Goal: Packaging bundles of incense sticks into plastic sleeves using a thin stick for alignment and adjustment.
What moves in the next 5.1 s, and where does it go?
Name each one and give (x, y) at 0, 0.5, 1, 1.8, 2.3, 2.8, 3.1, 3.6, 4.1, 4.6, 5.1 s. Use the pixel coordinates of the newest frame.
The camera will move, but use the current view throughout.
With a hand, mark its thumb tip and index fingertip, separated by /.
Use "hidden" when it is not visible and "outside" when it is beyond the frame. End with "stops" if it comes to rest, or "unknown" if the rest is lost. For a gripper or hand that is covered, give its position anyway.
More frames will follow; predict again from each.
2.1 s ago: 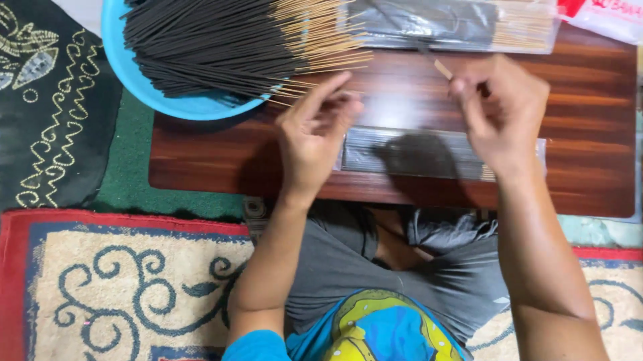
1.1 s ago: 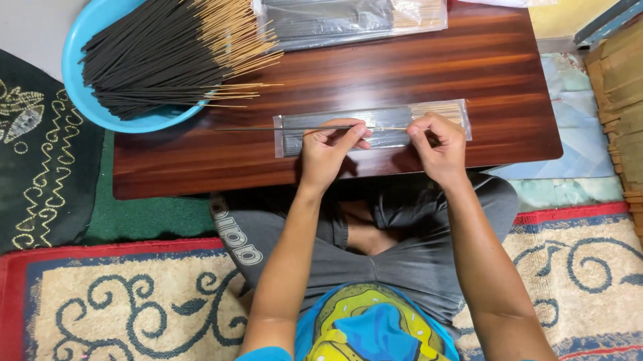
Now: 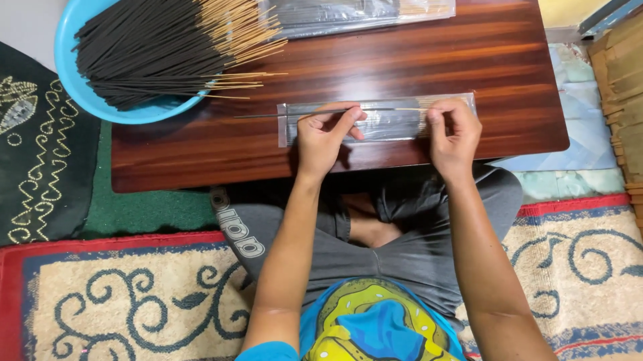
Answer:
single black incense stick with bamboo end: (340, 110) (324, 113) (332, 111) (345, 110) (371, 102) (372, 103) (360, 103) (360, 102) (419, 103) (433, 103) (438, 101)
left hand: (358, 112)/(358, 106) (367, 114)/(366, 108) (366, 114)/(364, 106) (362, 112)/(361, 105) (344, 103)/(345, 98) (345, 105)/(347, 101) (341, 102)/(343, 99) (340, 102)/(343, 99) (346, 106)/(348, 103) (344, 106)/(346, 102) (326, 103)/(332, 97)
right hand: (430, 107)/(428, 114) (419, 107)/(418, 112) (427, 107)/(424, 118) (434, 104)/(433, 107) (463, 97)/(458, 102) (463, 99)/(455, 104) (455, 102)/(448, 112) (469, 101)/(459, 105) (486, 100)/(473, 102) (500, 100)/(489, 100) (505, 103)/(495, 100)

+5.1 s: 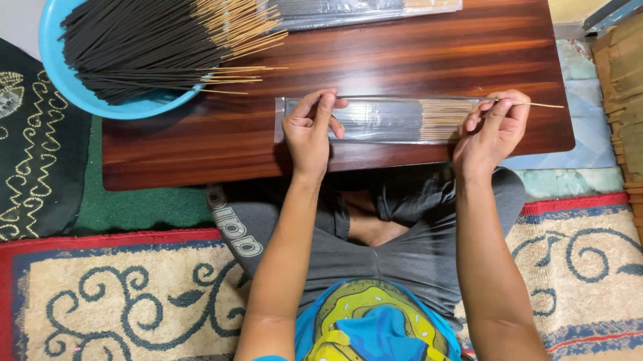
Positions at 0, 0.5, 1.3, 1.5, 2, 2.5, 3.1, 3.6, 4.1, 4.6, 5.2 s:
single black incense stick with bamboo end: (447, 97) (440, 100) (432, 99) (426, 101) (387, 100) (371, 106) (376, 103) (377, 101) (346, 104) (332, 110) (330, 110)
left hand: (330, 97)/(336, 91) (336, 98)/(341, 95) (340, 98)/(344, 95) (344, 100)/(347, 97) (342, 101)/(346, 99) (355, 106)/(357, 102) (352, 102)/(354, 99) (347, 102)/(351, 99) (355, 104)/(356, 100) (366, 111)/(366, 105) (372, 111)/(372, 105)
right hand: (515, 101)/(505, 98) (503, 99)/(493, 98) (494, 99)/(482, 98) (486, 101)/(476, 101) (486, 99)/(477, 98) (473, 103)/(466, 105) (479, 100)/(472, 102) (483, 100)/(474, 99) (469, 100)/(460, 104) (457, 103)/(448, 107) (451, 107)/(444, 112)

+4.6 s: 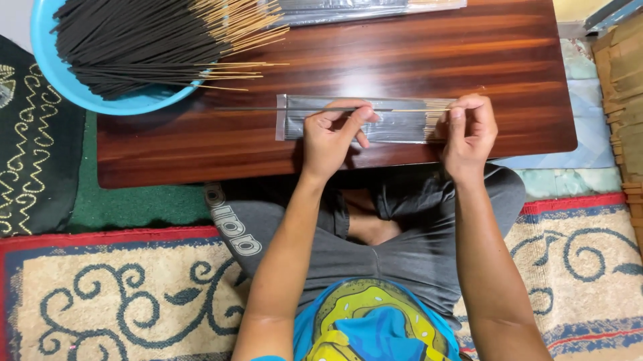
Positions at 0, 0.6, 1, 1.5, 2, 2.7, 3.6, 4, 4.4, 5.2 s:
single black incense stick with bamboo end: (335, 109) (332, 110) (328, 104) (323, 109) (346, 108) (357, 112) (384, 103) (382, 106) (402, 104) (390, 107)
left hand: (369, 110)/(369, 104) (375, 111)/(375, 104) (370, 113)/(371, 106) (375, 114)/(376, 109) (367, 109)/(367, 105) (375, 114)/(375, 110) (354, 104)/(358, 101) (364, 106)/(365, 102) (352, 105)/(355, 99) (357, 109)/(361, 103)
right hand: (460, 103)/(450, 107) (453, 107)/(446, 113) (445, 109)/(441, 117) (438, 112)/(432, 120) (475, 110)/(461, 109) (460, 110)/(456, 112) (496, 106)/(488, 103) (495, 106)/(488, 104) (505, 106)/(503, 109) (492, 106)/(490, 111)

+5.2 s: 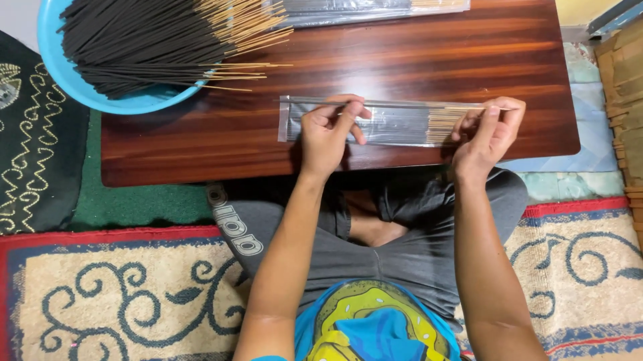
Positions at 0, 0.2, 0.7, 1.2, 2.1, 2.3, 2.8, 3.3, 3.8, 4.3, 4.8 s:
single black incense stick with bamboo end: (392, 105) (408, 100) (409, 100) (400, 101) (375, 107) (351, 107) (333, 107) (333, 107) (334, 105) (330, 106) (349, 107)
left hand: (358, 107)/(363, 101) (345, 99)/(349, 93) (331, 96)/(336, 93) (320, 94)/(329, 89) (369, 107)/(370, 104) (370, 109)/(371, 105) (377, 113)/(377, 108) (378, 110)/(378, 106) (379, 109)/(379, 104) (380, 111)/(381, 107) (375, 109)/(376, 104)
right hand: (495, 104)/(493, 109) (507, 107)/(505, 108) (505, 107)/(504, 110) (504, 107)/(500, 111) (481, 105)/(473, 106) (466, 107)/(459, 112) (440, 110)/(436, 116) (439, 111)/(438, 117) (439, 109)/(436, 117) (438, 109)/(436, 118) (460, 107)/(453, 115)

